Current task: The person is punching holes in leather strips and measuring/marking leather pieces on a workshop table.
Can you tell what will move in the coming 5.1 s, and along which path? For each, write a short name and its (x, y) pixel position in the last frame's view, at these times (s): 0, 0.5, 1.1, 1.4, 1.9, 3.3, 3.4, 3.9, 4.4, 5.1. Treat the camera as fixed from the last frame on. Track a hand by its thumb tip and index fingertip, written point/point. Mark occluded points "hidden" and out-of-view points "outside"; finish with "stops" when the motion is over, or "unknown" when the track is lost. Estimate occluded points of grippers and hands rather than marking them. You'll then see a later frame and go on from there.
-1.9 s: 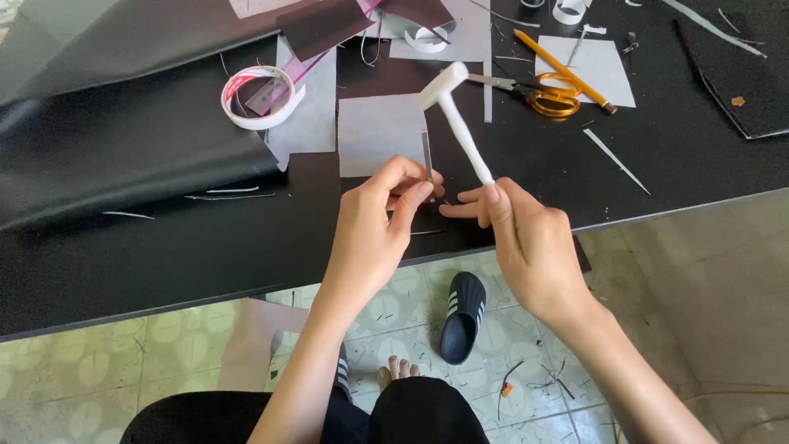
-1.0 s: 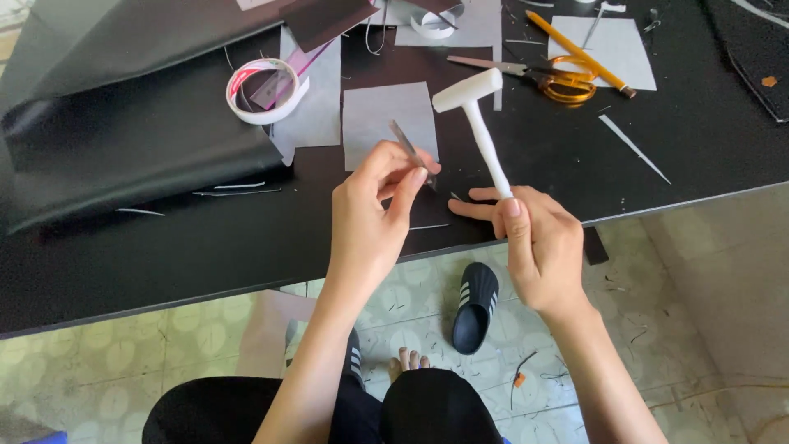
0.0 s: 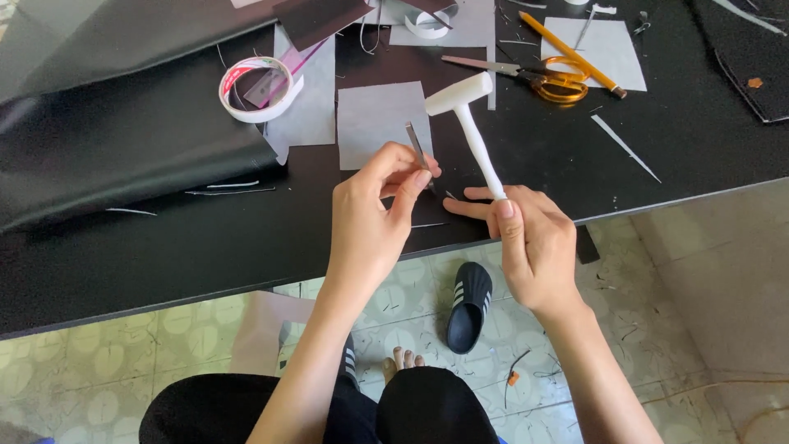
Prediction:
white plastic mallet: (475, 136) (472, 141) (470, 137) (470, 136) (471, 139) (527, 122) (522, 120) (536, 60) (771, 0) (536, 114)
metal pronged stitching chisel: (420, 157) (419, 160) (434, 154) (428, 153) (415, 157) (443, 160) stops
left hand: (427, 169)/(436, 164) (428, 169)/(437, 166) (430, 169)/(449, 170) (426, 168)/(445, 170) (420, 167)/(437, 167) (421, 180)/(437, 189) (424, 177)/(437, 185) stops
right hand: (509, 200)/(486, 246) (509, 202)/(486, 247) (509, 197)/(485, 244) (509, 198)/(484, 245) (510, 202)/(484, 246) (589, 201)/(571, 293) (594, 197)/(557, 281) (637, 147)/(621, 236) outside/(767, 221) (621, 205)/(591, 196)

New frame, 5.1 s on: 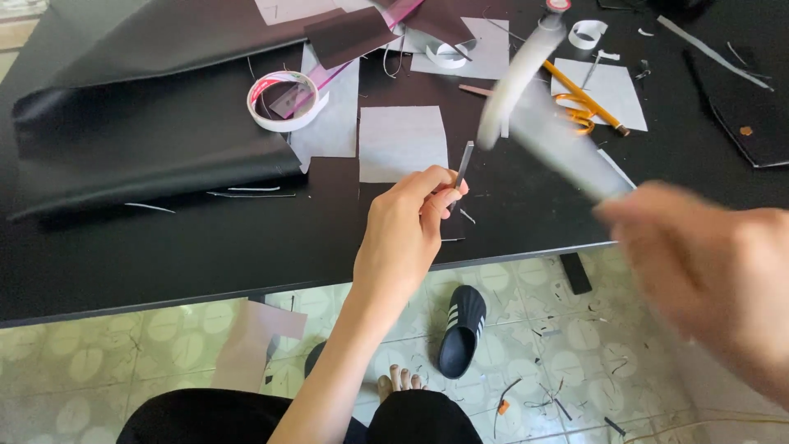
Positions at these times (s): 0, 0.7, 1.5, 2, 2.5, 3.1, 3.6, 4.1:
white plastic mallet: (555, 138) (608, 67) (736, 40) (570, 93) (509, 155) (591, 60) (515, 151) (523, 157)
right hand: (632, 225)/(604, 216) (677, 162)/(661, 253) (702, 160)/(661, 208) (649, 182)/(628, 213) (597, 199)/(631, 227) (633, 169)/(645, 209) (599, 192)/(643, 240) (606, 204)/(652, 246)

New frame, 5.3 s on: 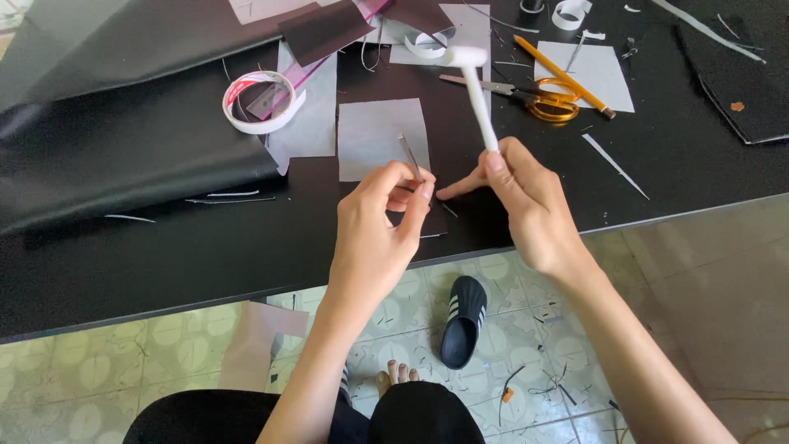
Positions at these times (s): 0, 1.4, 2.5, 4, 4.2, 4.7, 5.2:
white plastic mallet: (477, 99) (462, 124) (544, 92) (585, 86) stops
metal pronged stitching chisel: (413, 164) (406, 172) (389, 163) (406, 169) (400, 168) (398, 164) (406, 166)
left hand: (429, 186)/(433, 182) (419, 179)/(427, 173) (403, 172)/(412, 167) (416, 181)/(422, 173) stops
right hand: (500, 150)/(472, 179) (497, 168)/(465, 198) (559, 140)/(521, 165) (586, 131)/(554, 149) stops

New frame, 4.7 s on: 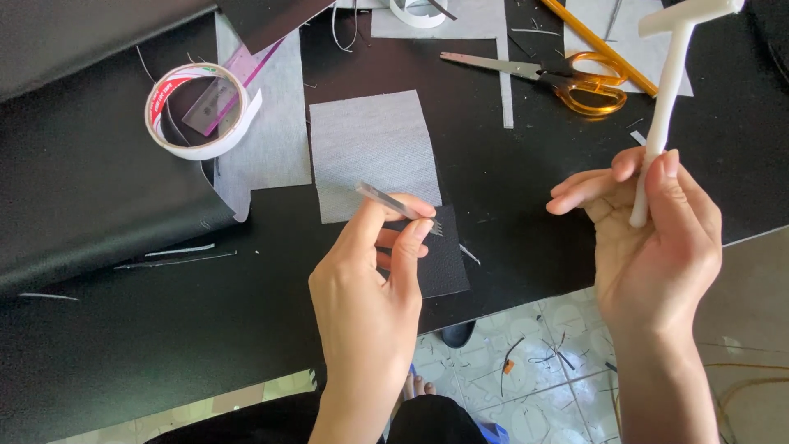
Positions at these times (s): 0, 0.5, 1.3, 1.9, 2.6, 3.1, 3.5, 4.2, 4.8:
white plastic mallet: (667, 94) (665, 93) (522, 167) (529, 157) (596, 126) (547, 201) (780, 42) (559, 151) (749, 67)
metal pronged stitching chisel: (399, 207) (410, 210) (447, 209) (450, 211) stops
left hand: (422, 223)/(421, 211) (426, 227)/(428, 213) (441, 231)/(447, 246) (447, 234)/(449, 240) (445, 237)/(441, 245) stops
right hand: (663, 156)/(614, 183) (662, 154)/(612, 183) (622, 250)/(601, 286) (643, 273)/(623, 320) (722, 293)/(707, 292) (690, 276)/(724, 312) outside (694, 295)/(690, 314) (738, 306)/(748, 364)

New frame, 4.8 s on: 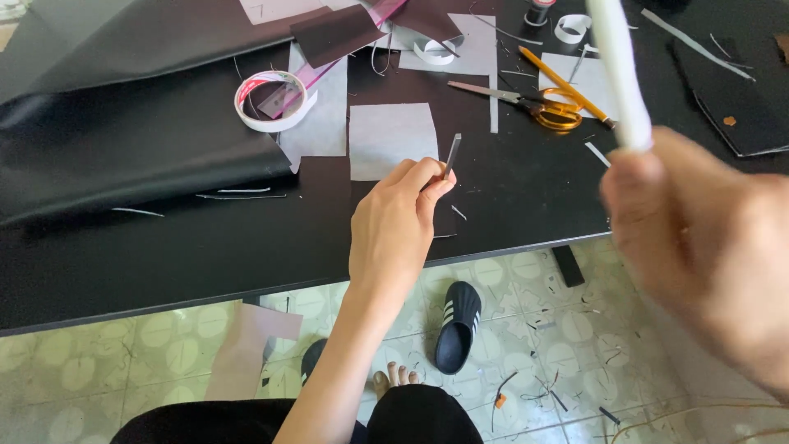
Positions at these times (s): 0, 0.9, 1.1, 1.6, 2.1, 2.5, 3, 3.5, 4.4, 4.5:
white plastic mallet: (619, 62) (555, 88) (529, 135) (565, 114) (513, 127) (526, 137) stops
metal pronged stitching chisel: (449, 164) (449, 165) (450, 166) (442, 164) (423, 161) (421, 167) (399, 161) (414, 167) (306, 195) (294, 198)
left hand: (442, 178)/(444, 187) (441, 178)/(443, 191) (441, 179)/(444, 189) (442, 179)/(445, 189) (434, 175)/(441, 182) (434, 178)/(442, 173) (422, 171)/(428, 162) (424, 174)/(434, 168) (369, 193)/(344, 175) (369, 193)/(350, 173)
right hand: (610, 179)/(630, 234) (598, 204)/(581, 197) (594, 208)/(602, 245) (618, 160)/(607, 219) (478, 171)/(482, 159) (460, 192)/(454, 179) (466, 177)/(454, 186) (449, 201)/(458, 178) (448, 195)/(444, 172) (447, 195)/(445, 172)

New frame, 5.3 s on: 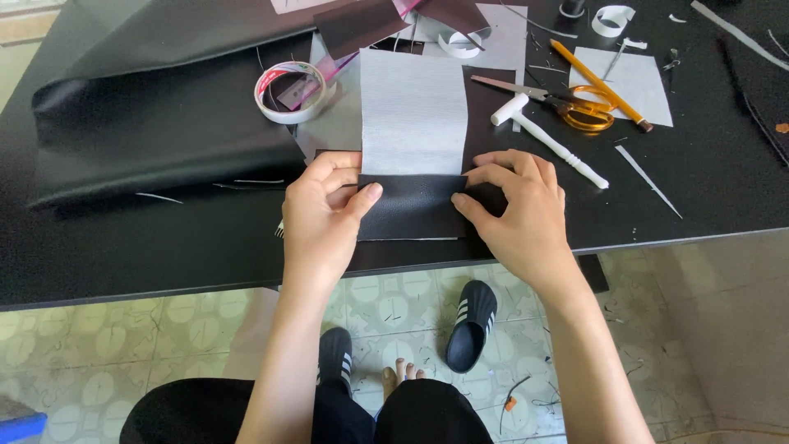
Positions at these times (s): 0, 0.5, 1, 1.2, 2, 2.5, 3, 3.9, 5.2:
metal pronged stitching chisel: (281, 226) (281, 226) (281, 226) (281, 226) (281, 226) (290, 211) (298, 196) (415, 135) (400, 146)
left hand: (380, 186)/(370, 157) (377, 187)/(366, 158) (381, 197)/(399, 191) (380, 201)/(402, 198) (391, 224)/(397, 197) (350, 197)/(343, 169) (299, 204)/(295, 194) (416, 137)/(395, 107) (405, 146)/(398, 144)
right hand: (459, 204)/(464, 190) (463, 203)/(471, 180) (468, 205)/(468, 191) (462, 202)/(467, 186) (458, 228)/(456, 185) (458, 229)/(458, 187) (458, 230)/(459, 187) (460, 231)/(461, 187) (470, 220)/(473, 196)

